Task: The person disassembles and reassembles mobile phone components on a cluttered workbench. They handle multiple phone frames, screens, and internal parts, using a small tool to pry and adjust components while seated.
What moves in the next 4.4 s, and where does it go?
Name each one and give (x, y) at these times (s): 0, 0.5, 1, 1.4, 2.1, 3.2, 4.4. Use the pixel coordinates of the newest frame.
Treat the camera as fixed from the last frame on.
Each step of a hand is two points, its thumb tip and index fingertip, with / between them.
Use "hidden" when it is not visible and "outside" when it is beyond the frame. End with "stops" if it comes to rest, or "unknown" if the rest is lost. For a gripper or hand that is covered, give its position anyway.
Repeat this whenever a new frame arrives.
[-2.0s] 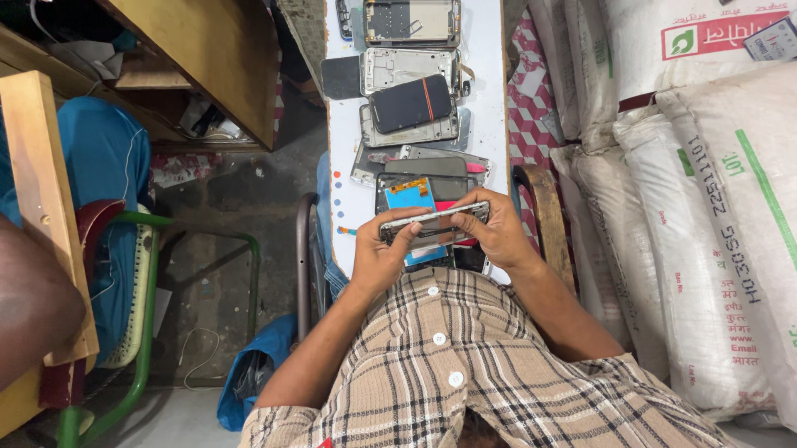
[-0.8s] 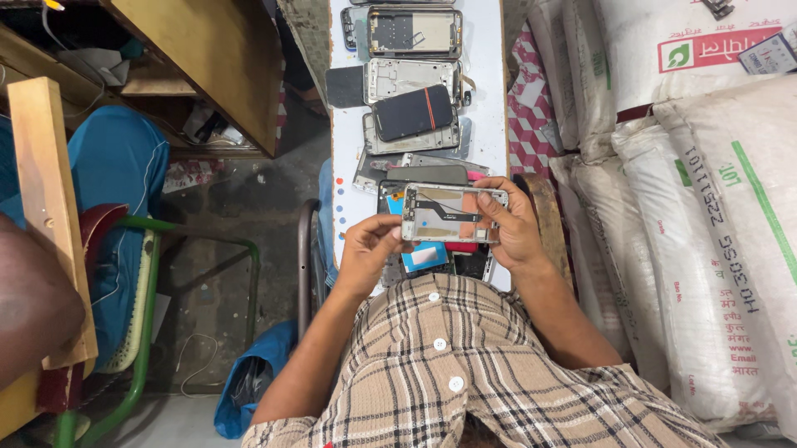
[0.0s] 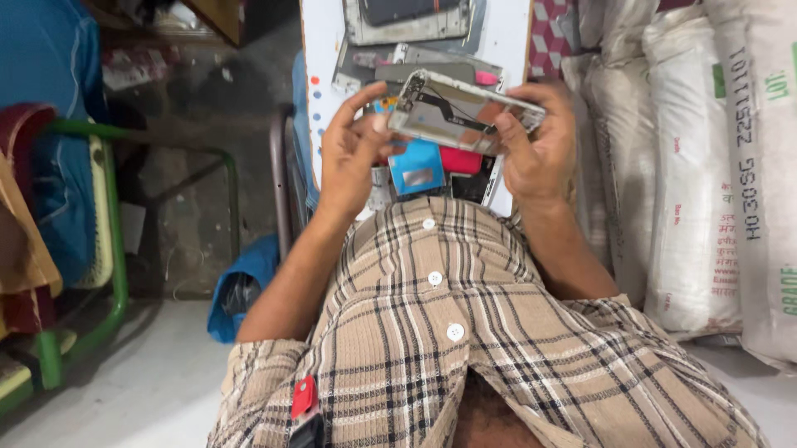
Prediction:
silver phone mid-frame: (463, 113) (440, 133) (434, 138) (431, 133) (426, 138) stops
left hand: (381, 126)/(384, 96) (349, 112)/(375, 102) (367, 118)/(369, 108) (365, 120)/(367, 108) (367, 119)/(365, 110) (367, 122)/(365, 117) (367, 124)/(367, 120)
right hand: (499, 117)/(509, 100) (454, 167)/(461, 174) (446, 172)/(445, 177) (442, 173)/(446, 176) (445, 172)/(443, 178) (452, 166)/(446, 172) (452, 164)/(446, 170)

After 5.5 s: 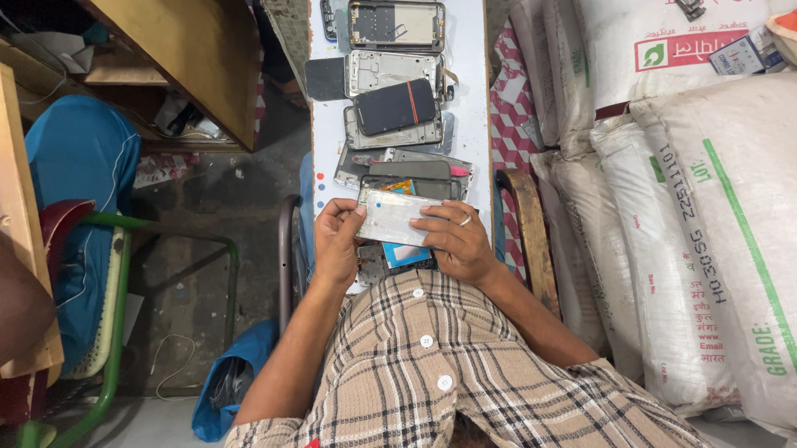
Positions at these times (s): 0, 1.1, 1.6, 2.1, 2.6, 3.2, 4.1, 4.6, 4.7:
silver phone mid-frame: (408, 219) (397, 255) (362, 244) (386, 240) (391, 244) (392, 233) (408, 237) (409, 210) (402, 219)
small thin metal blade: hidden hidden hidden hidden (453, 63) (473, 159) (411, 186) (382, 225) (396, 195)
left hand: (361, 210)/(358, 207) (332, 230)/(374, 237) (329, 250)/(376, 200) (377, 243)/(384, 190) (388, 247)/(393, 196) (357, 205)/(403, 191) (388, 210)/(414, 184) (386, 198)/(411, 176) (387, 190)/(416, 178)
right hand: (431, 240)/(428, 245) (439, 248)/(441, 233) unknown

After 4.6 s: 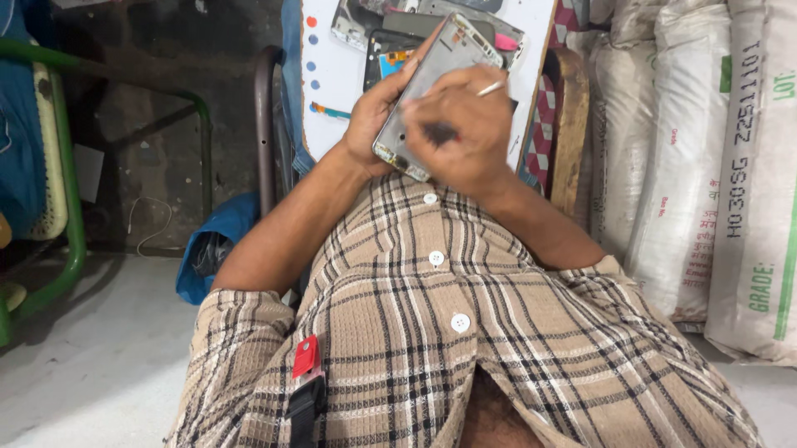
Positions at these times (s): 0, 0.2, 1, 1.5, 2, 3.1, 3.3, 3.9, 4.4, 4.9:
silver phone mid-frame: (436, 87) (425, 98) (429, 68) (419, 77) (386, 65) (389, 66) (395, 86) (428, 103) stops
small thin metal blade: (403, 103) (429, 61) (472, 68) (497, 72) (478, 108) (457, 124) (455, 132) (458, 62) (387, 72) (387, 76)
left hand: (408, 65)/(446, 38) (411, 53)/(453, 40) (401, 55)/(433, 21) (363, 45)/(449, 39) (385, 78)/(415, 24) (407, 112)/(425, 20) (409, 117)/(439, 23) (342, 41)/outside (356, 49)/(442, 24) (353, 53)/(446, 26)
right hand: (420, 98)/(430, 96) (421, 85)/(434, 85) (397, 109)/(405, 106) (507, 75)/(523, 67) (487, 102)/(488, 93) (465, 123)/(456, 129) (455, 134)/(453, 140) (467, 73)/(479, 47) (396, 75)/(406, 65) (398, 79)/(406, 68)

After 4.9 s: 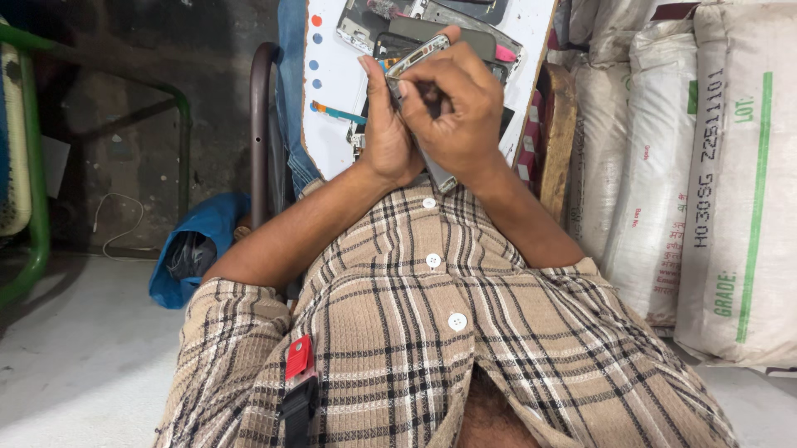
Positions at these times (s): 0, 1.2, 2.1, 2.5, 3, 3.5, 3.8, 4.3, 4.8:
silver phone mid-frame: (427, 109) (424, 75) (423, 75) (421, 114) (430, 109) (425, 113) (425, 116) (425, 82) (428, 94)
small thin metal blade: (392, 78) (398, 83) (393, 98) (429, 58) (400, 87) (437, 53) (434, 57) hidden hidden
left hand: (359, 53)/(451, 34) (375, 64)/(445, 37) (372, 67)/(449, 41) (367, 58)/(436, 36) (358, 55)/(443, 32) (374, 55)/(443, 40) (370, 55)/(444, 30) (362, 56)/(446, 37) (373, 57)/(452, 43)
right hand: (404, 82)/(412, 72) (408, 96)/(416, 85) (401, 107)/(408, 97) (438, 70)/(441, 60) (413, 97)/(415, 78) (442, 59)/(451, 55) (441, 67)/(450, 57) (417, 86)/(425, 77) (418, 91)/(426, 88)

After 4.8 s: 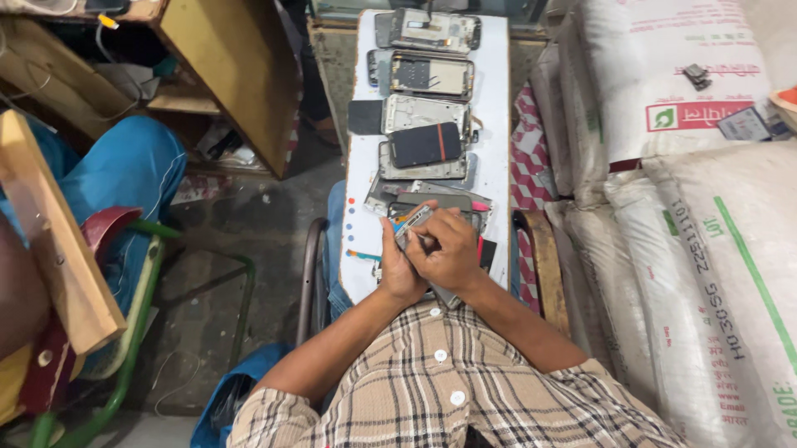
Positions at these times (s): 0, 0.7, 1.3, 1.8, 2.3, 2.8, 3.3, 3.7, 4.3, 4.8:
silver phone mid-frame: (421, 238) (410, 239) (413, 227) (417, 247) (418, 248) (424, 250) (420, 259) (415, 255) (413, 259) (419, 256)
left hand: (381, 218)/(433, 205) (383, 215)/(425, 208) (374, 215)/(435, 206) (378, 211)/(436, 210) (378, 214)/(436, 209) (393, 217)/(439, 217) (384, 212)/(436, 209) (377, 211)/(434, 206) (377, 214)/(429, 212) (392, 216)/(430, 221)
right hand: (410, 236)/(415, 233) (398, 242)/(403, 238) (400, 246)/(402, 241) (404, 237)/(408, 234) (404, 238)/(409, 235) (407, 242)/(412, 239) (413, 231)/(417, 226) (410, 233)/(407, 218) (398, 233)/(398, 228) (400, 236)/(402, 228)

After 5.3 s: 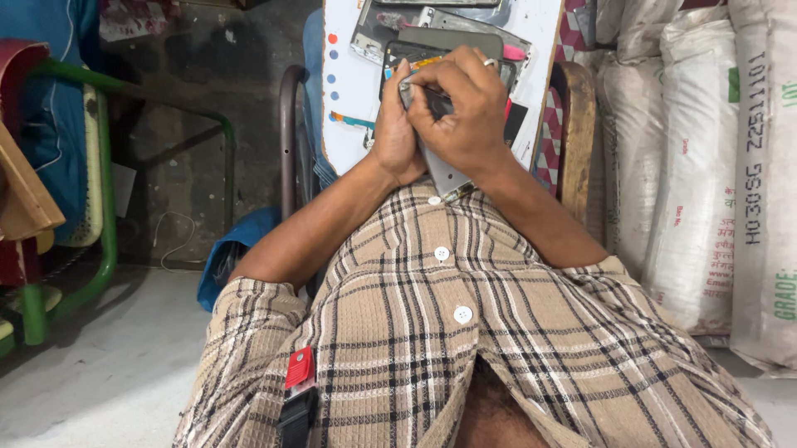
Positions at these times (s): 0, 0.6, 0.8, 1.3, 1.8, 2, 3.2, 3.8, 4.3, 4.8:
silver phone mid-frame: (437, 124) (441, 125) (430, 132) (421, 113) (415, 92) (429, 90) (456, 97) (462, 98) (460, 95) (468, 94)
small thin metal blade: (407, 83) (407, 85) (445, 69) (470, 92) hidden hidden hidden hidden hidden hidden
left hand: (399, 63)/(452, 78) (390, 56)/(458, 86) (351, 63)/(445, 50) (354, 60)/(407, 33) (330, 49)/(382, 7) (371, 53)/(390, 6) (389, 60)/(422, 72) (399, 68)/(429, 75) (396, 64)/(424, 72) (399, 66)/(429, 68)
right hand: (415, 88)/(420, 79) (416, 94)/(420, 85) (458, 78)/(465, 66) (488, 105)/(482, 99) (487, 106)/(476, 122) (500, 97)/(488, 110) (534, 86)/(509, 89) (545, 77)/(511, 80) (541, 73)/(511, 75) (558, 73)/(527, 79)

